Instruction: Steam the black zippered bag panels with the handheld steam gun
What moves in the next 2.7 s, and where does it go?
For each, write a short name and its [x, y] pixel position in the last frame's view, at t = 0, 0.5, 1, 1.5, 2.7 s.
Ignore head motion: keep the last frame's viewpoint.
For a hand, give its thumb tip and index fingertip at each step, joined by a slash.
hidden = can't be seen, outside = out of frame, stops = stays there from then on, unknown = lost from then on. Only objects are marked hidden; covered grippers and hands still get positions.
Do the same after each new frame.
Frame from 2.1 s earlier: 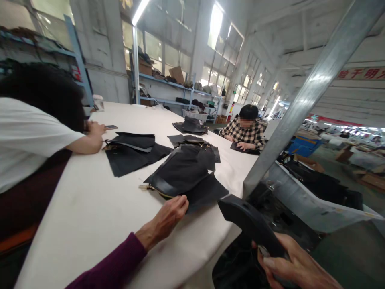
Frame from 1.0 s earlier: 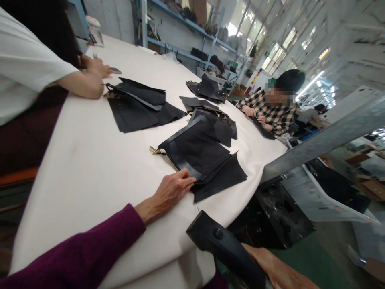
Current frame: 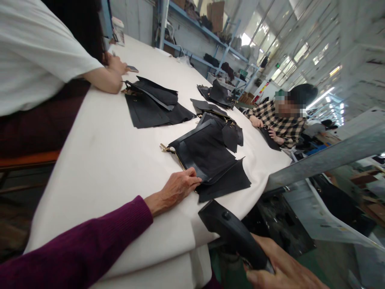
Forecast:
black handheld steam gun: [236, 233] [230, 222] [224, 218] [250, 212] [245, 192]
right hand: [250, 270]/[235, 238] [244, 256]/[233, 238] [233, 244]/[224, 224] [262, 242]/[257, 242] [242, 202]/[243, 207]

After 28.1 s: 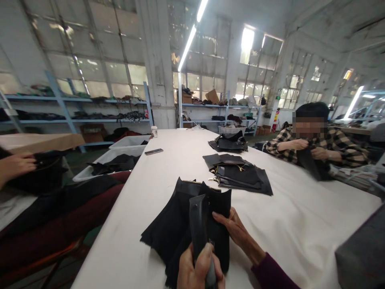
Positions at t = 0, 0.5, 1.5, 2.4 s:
black handheld steam gun: [200, 233] [190, 231] [188, 233] [187, 234]
stack of black zippered bag panels: [185, 229] [177, 238] [175, 239] [174, 250]
left hand: [211, 239]/[214, 252] [195, 230]/[202, 244] [195, 230]/[202, 245] [192, 229]/[198, 238]
right hand: [214, 215]/[211, 214] [211, 216]/[214, 224] [212, 213]/[215, 220] [212, 218]/[214, 227]

